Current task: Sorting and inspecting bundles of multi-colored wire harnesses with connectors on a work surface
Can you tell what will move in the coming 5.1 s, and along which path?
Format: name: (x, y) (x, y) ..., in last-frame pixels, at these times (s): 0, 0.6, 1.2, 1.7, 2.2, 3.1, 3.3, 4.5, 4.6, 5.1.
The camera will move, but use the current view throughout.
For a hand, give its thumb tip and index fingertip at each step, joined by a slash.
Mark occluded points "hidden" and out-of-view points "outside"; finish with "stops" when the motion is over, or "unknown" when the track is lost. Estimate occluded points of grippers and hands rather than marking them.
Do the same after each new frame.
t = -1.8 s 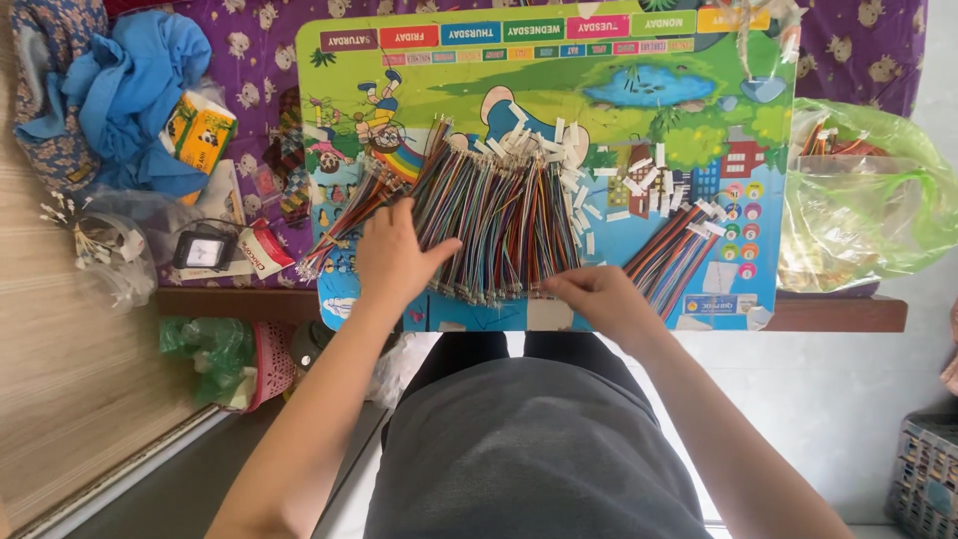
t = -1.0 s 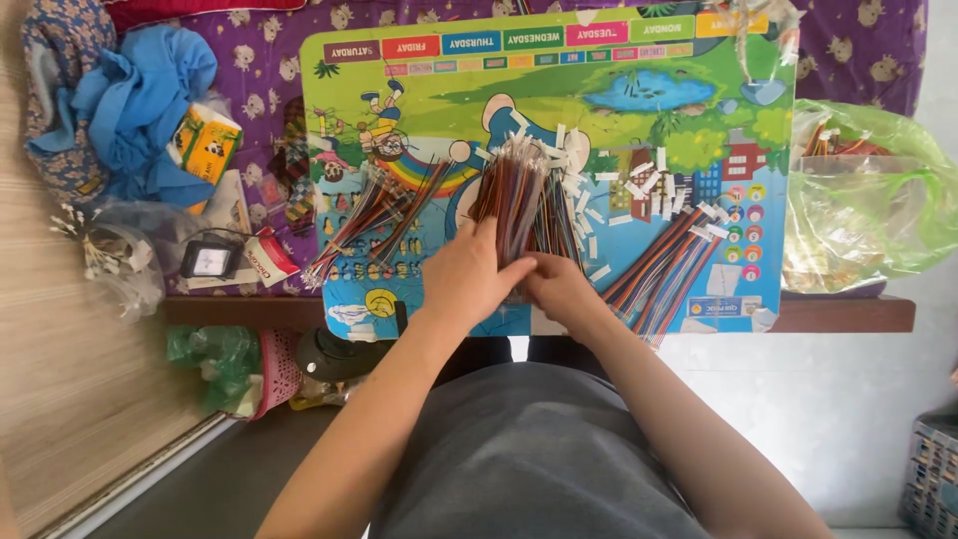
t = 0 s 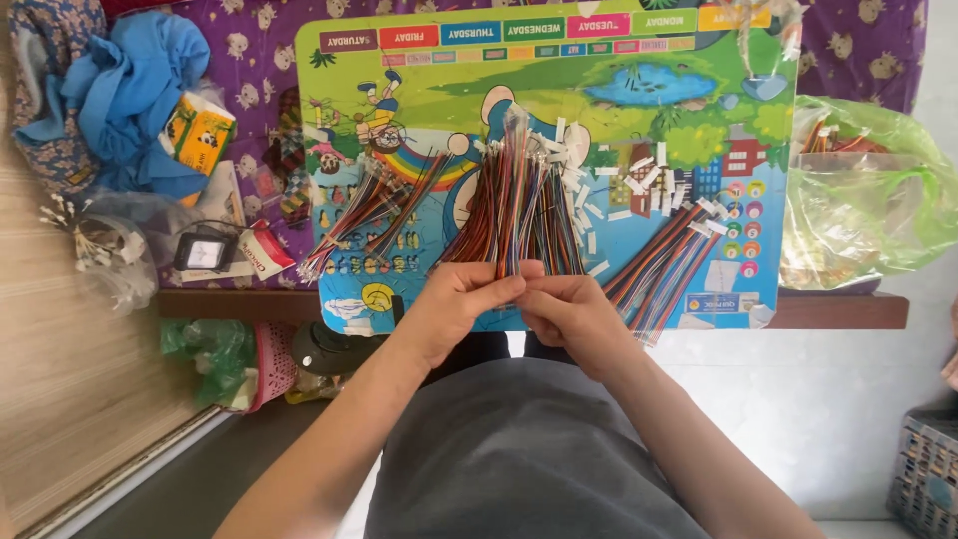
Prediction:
multicolored wire harness: (513, 202) (492, 227) (505, 310) (512, 328) (489, 316) (475, 341) (473, 343) (453, 337) stops
white plastic connector: hidden hidden hidden hidden hidden (551, 268) (541, 281) (549, 304) stops
left hand: (530, 275)/(536, 283) (518, 243)/(529, 244) (554, 259)/(559, 269) (560, 287)/(562, 301) (558, 262)/(559, 274) (537, 318)/(541, 327) (536, 322)/(543, 330) (527, 335)/(526, 343) stops
right hand: (519, 298)/(507, 308) (519, 311)/(521, 328) (574, 219)/(554, 285) (563, 223)/(567, 303) (561, 215)/(550, 230) (554, 280)/(532, 252) (550, 290)/(534, 281) (555, 320)/(545, 297) stops

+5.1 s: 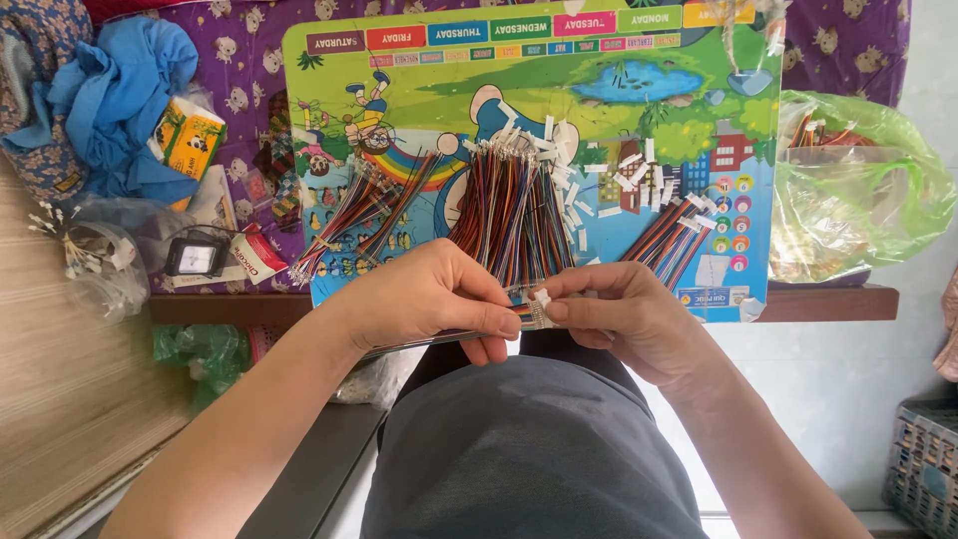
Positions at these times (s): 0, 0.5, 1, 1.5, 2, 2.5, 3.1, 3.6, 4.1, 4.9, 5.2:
multicolored wire harness: (446, 334) (457, 327) (460, 324) (470, 327) (429, 263) (426, 290) (488, 319) (486, 331) (483, 321) (467, 325) (456, 334)
white plastic connector: (540, 301) (539, 303) (545, 297) (551, 303) (563, 296) (591, 446) (566, 326) (566, 309) (561, 305) (555, 304) (553, 304)
left hand: (517, 331)/(520, 337) (514, 329)/(516, 334) (510, 327)/(512, 335) (536, 303)/(542, 309) (476, 218)/(486, 227) (451, 250)/(474, 257) (501, 341)/(508, 343) (530, 336)/(534, 345) (535, 324)/(532, 343) (533, 322)/(526, 337) (531, 326)/(524, 340)
right hand: (551, 318)/(539, 295) (546, 321)/(531, 298) (550, 310)/(540, 291) (551, 312)/(538, 291) (572, 303)/(552, 286) (613, 447)/(561, 420) (579, 323)/(553, 305) (577, 310)/(556, 297) (571, 310)/(546, 298) (569, 310)/(547, 295) (563, 312)/(546, 297)

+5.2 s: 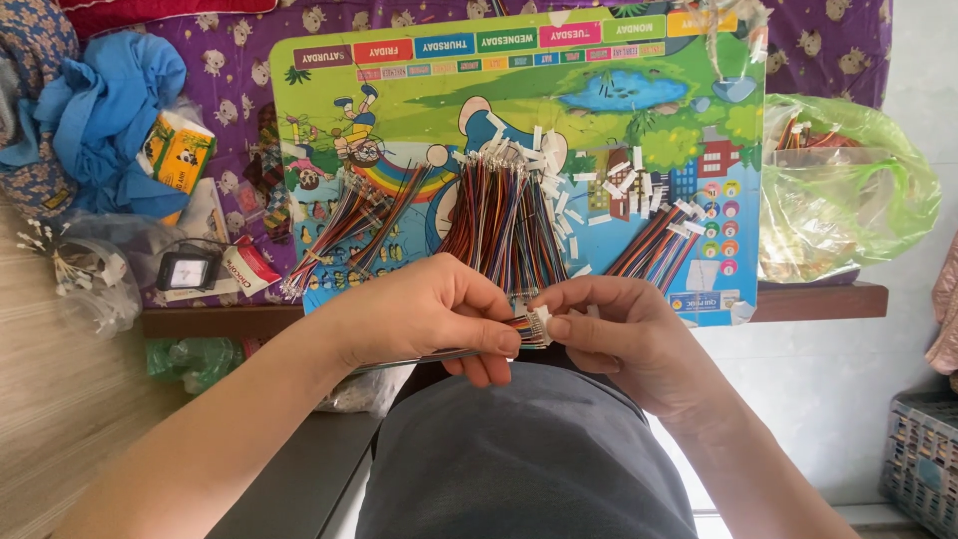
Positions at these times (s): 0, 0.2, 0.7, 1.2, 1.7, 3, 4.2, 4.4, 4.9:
multicolored wire harness: (446, 353) (446, 353) (450, 352) (463, 346) (465, 337) (462, 331) (446, 344) (452, 336) (458, 324)
left hand: (520, 344)/(514, 357) (521, 342)/(517, 358) (527, 345)/(530, 351) (523, 352)/(530, 356) (529, 341)/(524, 347) (499, 299)/(511, 302) (505, 309)/(504, 322) (522, 310)/(516, 328) (523, 309)/(525, 312)
right hand: (552, 328)/(535, 313) (553, 326)/(534, 315) (556, 337)/(548, 315) (555, 347)/(543, 325) (540, 326)/(539, 309) (529, 318)/(524, 303) (538, 328)/(533, 314) (542, 322)/(538, 311) (545, 314)/(539, 302)

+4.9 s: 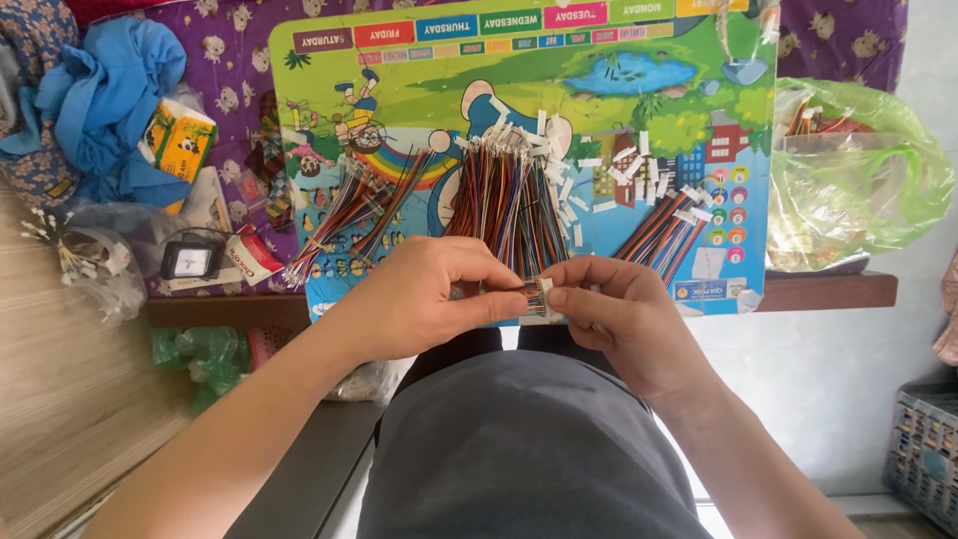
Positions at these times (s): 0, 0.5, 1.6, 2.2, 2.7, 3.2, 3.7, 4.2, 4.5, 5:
multicolored wire harness: (457, 310) (451, 309) (443, 314) (430, 316) (427, 311) (424, 303) (418, 311) (407, 324) (411, 330) (597, 278)
white plastic connector: (545, 293) (539, 301) (543, 302) (539, 310) (537, 305) (527, 300) (520, 309) (515, 309) (510, 307) (672, 260)
left hand: (523, 294)/(525, 298) (511, 293)/(509, 311) (494, 281)/(494, 290) (505, 290)/(493, 297) (506, 292)/(505, 296) (510, 303)/(508, 330) (505, 311)/(504, 338) (502, 306)/(494, 333) (497, 300)/(489, 330) (472, 276)/(457, 279)
right hand: (546, 300)/(540, 289) (543, 312)/(537, 301) (546, 302)/(537, 297) (539, 314)/(532, 308) (539, 308)/(530, 295) (530, 312)/(526, 303) (519, 312)/(515, 303) (523, 307)/(519, 297) (515, 305)/(511, 294) (673, 255)/(670, 242)

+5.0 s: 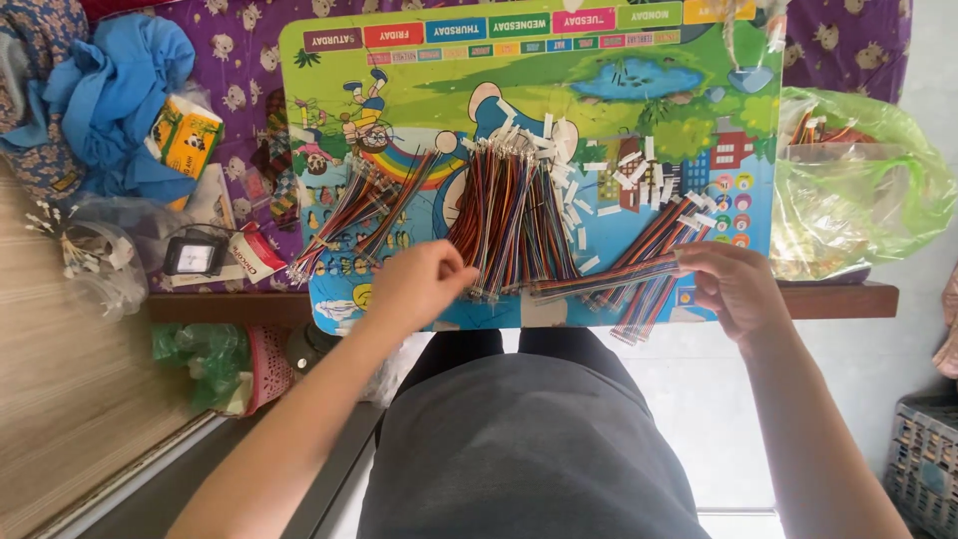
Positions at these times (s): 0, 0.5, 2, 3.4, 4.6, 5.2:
multicolored wire harness: (606, 279) (658, 271) stops
multicolored wire harness: hidden hidden (479, 259) (502, 271) (504, 331) (447, 339)
left hand: (480, 275)/(465, 278) (481, 289)/(470, 276) (461, 180)/(483, 181) (549, 269)/(554, 278) (535, 345)/(544, 351) (529, 329)/(524, 338)
right hand: (681, 259)/(677, 245) (546, 276)/(543, 292) (520, 351)/(504, 355) (550, 236)/(534, 240) (537, 331)/(513, 314) (554, 311)/(532, 290)

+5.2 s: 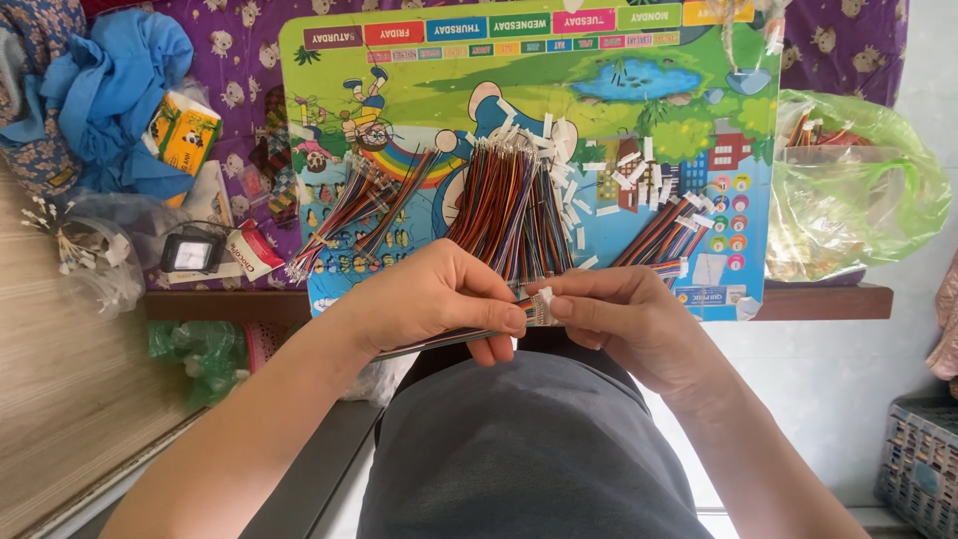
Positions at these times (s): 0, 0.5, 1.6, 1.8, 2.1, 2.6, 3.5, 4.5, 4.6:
multicolored wire harness: (446, 338) (458, 327) (429, 308) (430, 305) (464, 299) (459, 305) (425, 306) (531, 323) (604, 304)
white plastic connector: (545, 299) (542, 306) (539, 306) (534, 296) (542, 283) (536, 292) (532, 303) (620, 281) (686, 273)
left hand: (527, 328)/(522, 337) (518, 324)/(517, 336) (519, 316)/(518, 333) (521, 304)/(516, 330) (526, 302)/(522, 331) (511, 274)/(518, 302) (512, 297)/(506, 330) (468, 243)/(478, 258) (459, 259)/(458, 270)
right hand: (552, 310)/(531, 289) (548, 312)/(527, 291) (538, 316)/(527, 302) (527, 305)/(526, 290) (541, 289)/(539, 274) (542, 299)/(535, 285) (525, 304)/(523, 295) (629, 284)/(618, 277) (695, 270)/(690, 270)

